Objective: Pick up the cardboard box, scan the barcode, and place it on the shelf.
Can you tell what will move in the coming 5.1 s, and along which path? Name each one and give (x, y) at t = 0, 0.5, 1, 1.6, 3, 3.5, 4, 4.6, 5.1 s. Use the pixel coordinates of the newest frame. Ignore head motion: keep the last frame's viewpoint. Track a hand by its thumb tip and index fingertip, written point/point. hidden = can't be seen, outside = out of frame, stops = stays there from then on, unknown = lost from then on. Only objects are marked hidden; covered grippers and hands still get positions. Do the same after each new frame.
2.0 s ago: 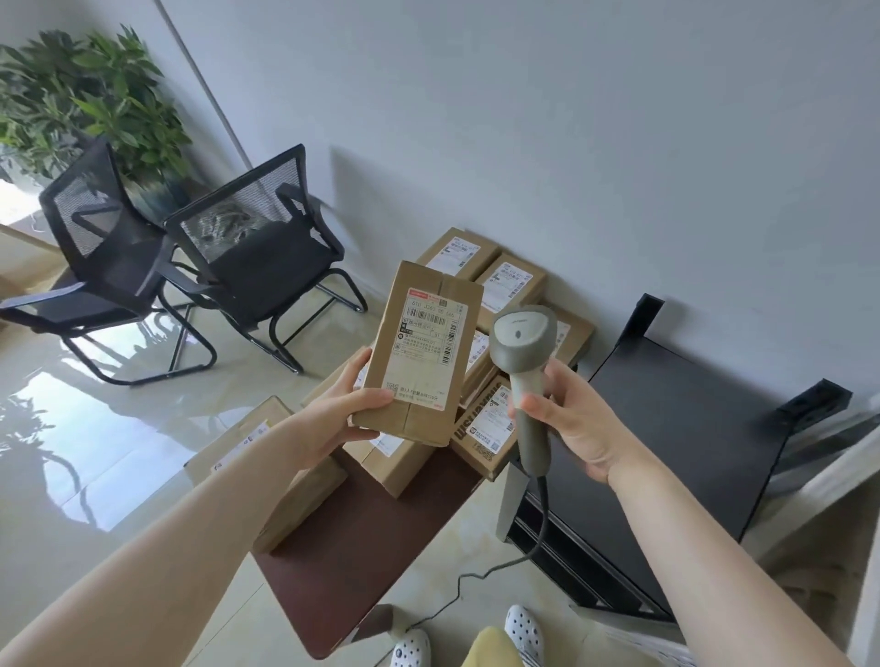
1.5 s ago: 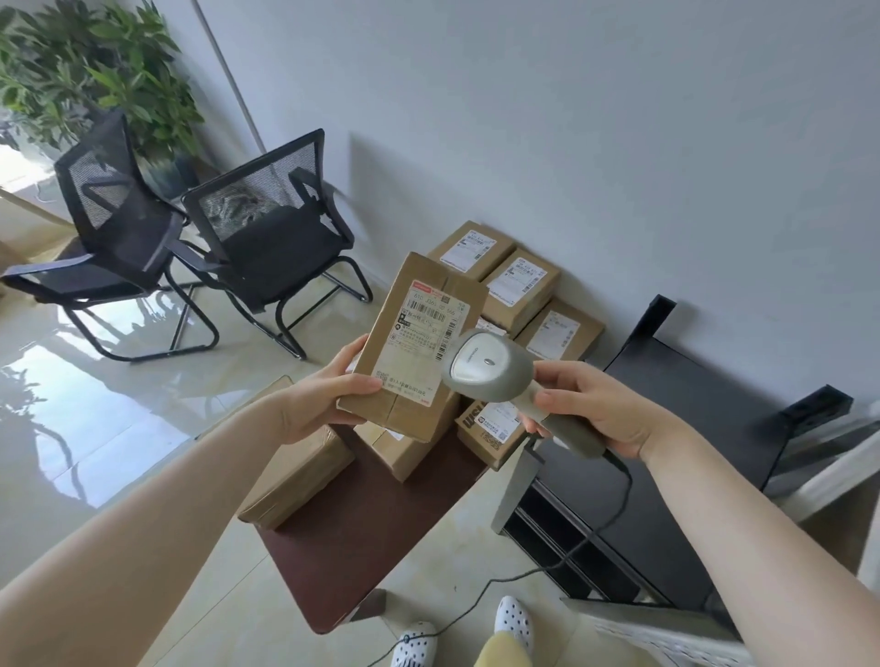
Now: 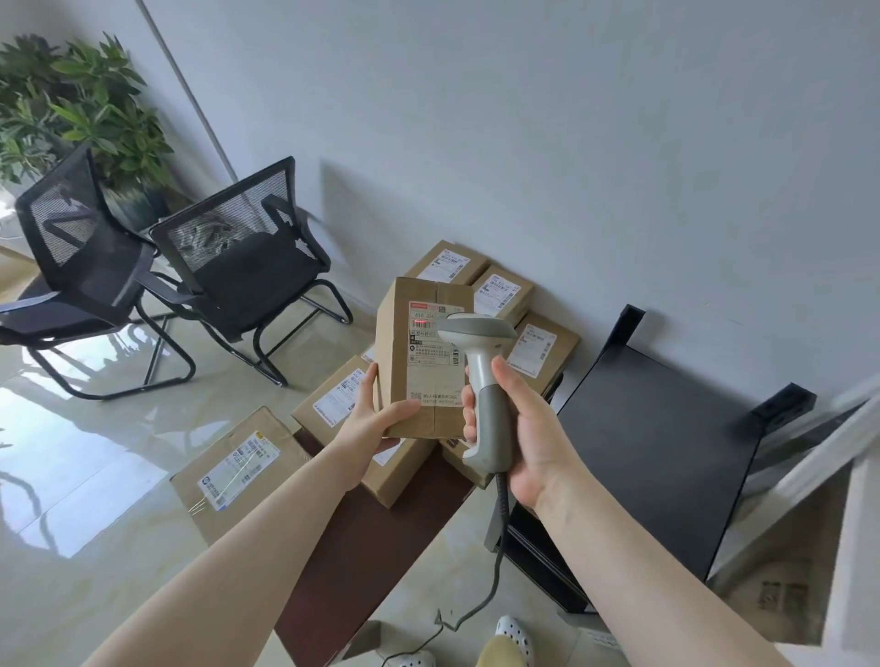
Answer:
narrow cardboard box with red-marked label: (428, 358) (472, 341) (522, 329) (568, 319) outside outside hidden hidden hidden
gray corded barcode scanner: (484, 381) (592, 380) (640, 431) (634, 431) (641, 421) stops
left hand: (425, 404)/(386, 362) (468, 390)/(424, 350) (503, 385)/(474, 349) (542, 378)/(509, 337) outside outside unknown
right hand: (487, 359)/(462, 384) (594, 356)/(583, 374) (627, 423)/(654, 442) (641, 411)/(666, 427) outside outside unknown

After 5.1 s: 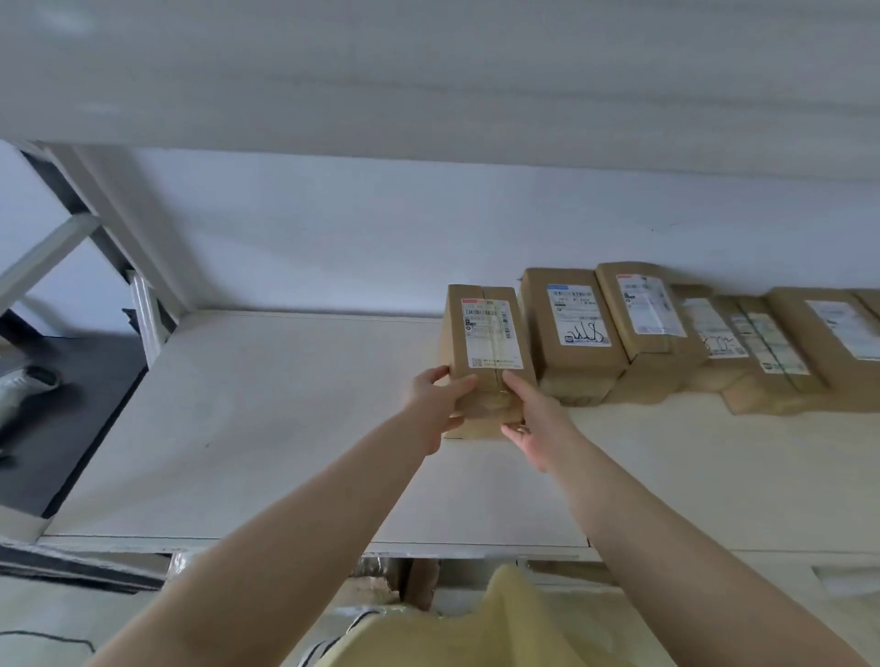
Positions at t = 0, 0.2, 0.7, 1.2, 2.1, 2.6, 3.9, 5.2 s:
narrow cardboard box with red-marked label: (484, 352) (507, 340) (513, 331) (518, 334) (441, 376) hidden hidden hidden
left hand: (476, 379)/(449, 369) (482, 363)/(467, 354) (483, 351)/(468, 341) (483, 348)/(466, 350) (191, 552)/(196, 547) outside outside outside
right hand: (497, 373)/(504, 387) (507, 361)/(509, 385) (507, 344)/(515, 380) (513, 344)/(514, 376) (248, 519)/(242, 528) outside outside outside

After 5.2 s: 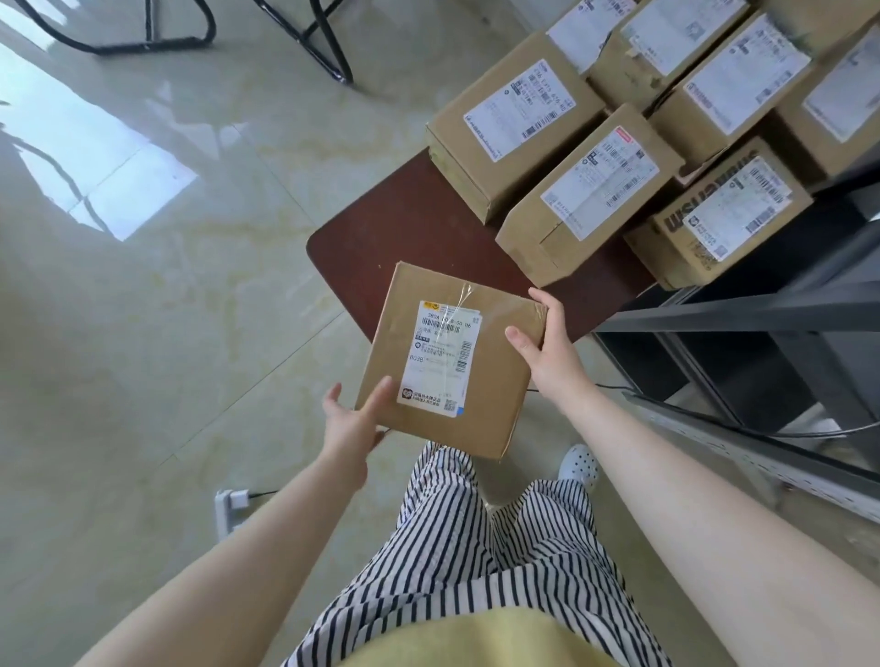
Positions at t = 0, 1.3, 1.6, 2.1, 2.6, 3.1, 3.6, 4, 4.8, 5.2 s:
large square cardboard box with yellow-marked label: (451, 359) (654, 204) outside outside outside outside outside outside outside outside
left hand: (397, 376)/(350, 379) (599, 278)/(545, 183) outside/(853, 118) outside outside outside outside outside outside outside
right hand: (506, 327)/(529, 294) outside/(812, 94) outside outside outside outside outside outside unknown

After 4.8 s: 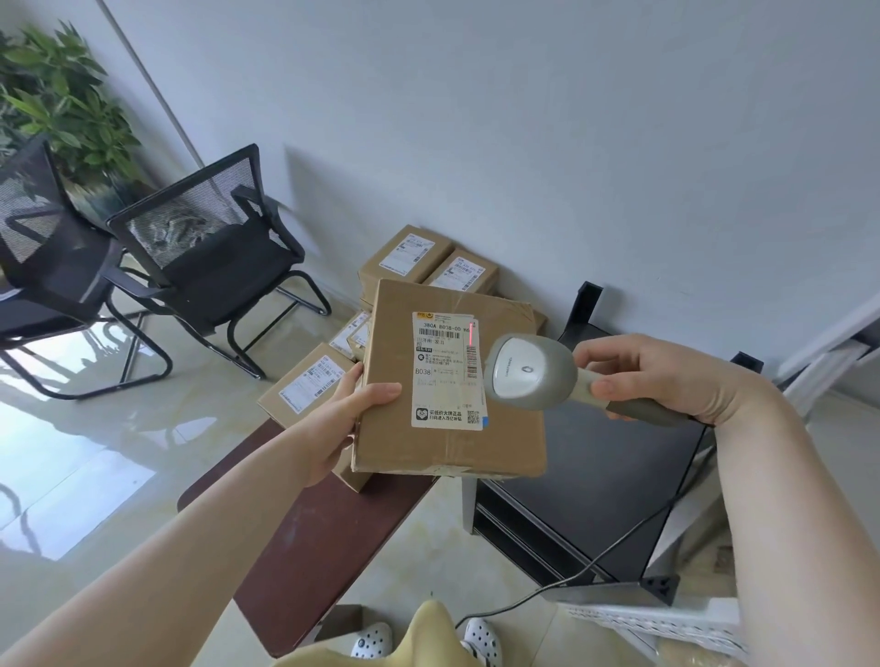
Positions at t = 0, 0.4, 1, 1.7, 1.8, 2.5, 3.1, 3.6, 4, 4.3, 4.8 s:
gray corded barcode scanner: (571, 381) (536, 353) (483, 389) (523, 373) (573, 363) (601, 419) (589, 424) (600, 413) stops
large square cardboard box with yellow-marked label: (451, 380) (451, 379) (443, 379) (458, 377) (464, 376) (471, 369) (470, 378) (441, 509) outside outside hidden
left hand: (402, 394)/(385, 362) (402, 392)/(384, 362) (403, 395)/(388, 359) (416, 389)/(396, 358) (415, 389)/(400, 357) (416, 390)/(405, 367) (413, 393)/(404, 372) (378, 535)/(389, 449) outside outside unknown
right hand: (588, 387)/(565, 388) (538, 348)/(517, 366) (484, 358)/(460, 392) (531, 344)/(509, 371) (579, 334)/(561, 360) (582, 409)/(617, 433) (597, 386)/(608, 398) (524, 482)/(518, 454) outside outside unknown

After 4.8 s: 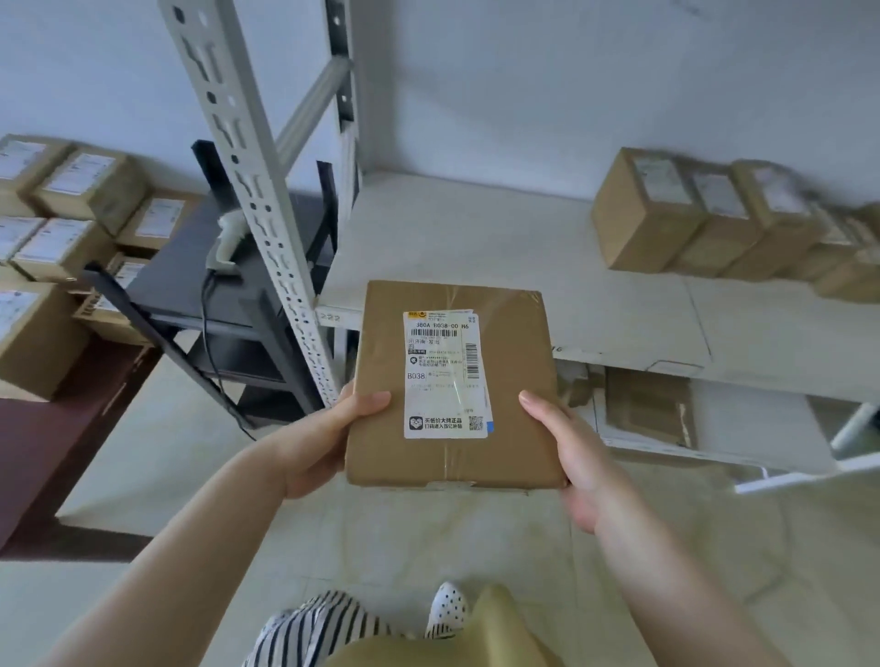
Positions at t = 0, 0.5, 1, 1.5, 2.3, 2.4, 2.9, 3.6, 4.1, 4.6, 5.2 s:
large square cardboard box with yellow-marked label: (454, 384) (528, 291) (536, 260) (555, 226) (567, 196) (567, 197) (570, 194) (568, 194) (568, 194) hidden hidden
left hand: (396, 408)/(401, 387) (501, 269)/(503, 294) (523, 251)/(483, 257) (551, 214)/(521, 217) (562, 181)/(533, 193) (560, 182)/(531, 192) (566, 167)/(519, 192) (464, 305)/(463, 299) (277, 386)/(277, 383) outside outside
right hand: (515, 394)/(508, 387) (592, 277)/(582, 289) (602, 239)/(595, 261) (612, 213)/(603, 251) (609, 179)/(600, 217) (608, 180)/(601, 215) (609, 177)/(597, 224) (520, 288)/(519, 289) (345, 341)/(346, 345) (69, 349)/(66, 358) outside/(25, 328)

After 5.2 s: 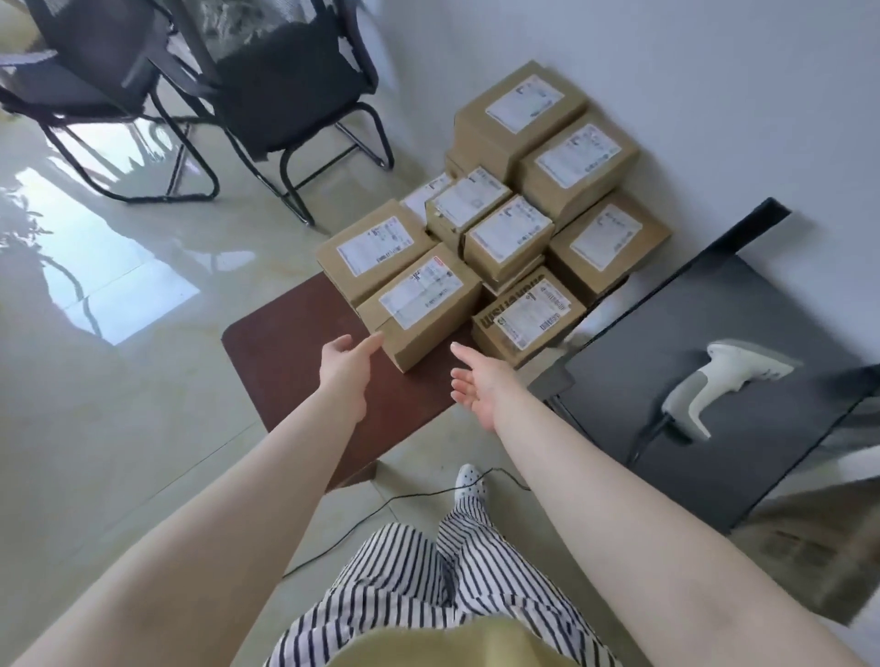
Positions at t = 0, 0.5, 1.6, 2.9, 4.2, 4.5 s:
gray corded barcode scanner: (718, 381) (718, 381) (718, 381) (724, 375) (690, 242) (682, 203)
narrow cardboard box with red-marked label: (421, 304) (428, 305) (460, 261) (578, 206) (531, 212) (533, 198)
left hand: (379, 327)/(348, 334) (387, 316)/(365, 301) (437, 298)/(406, 252) (593, 219)/(528, 193) (519, 227)/(486, 191) (539, 217)/(483, 180)
right hand: (448, 345)/(453, 360) (420, 327)/(427, 343) (464, 311)/(471, 292) (686, 367)/(733, 395) (701, 264)/(665, 257) (691, 185)/(631, 206)

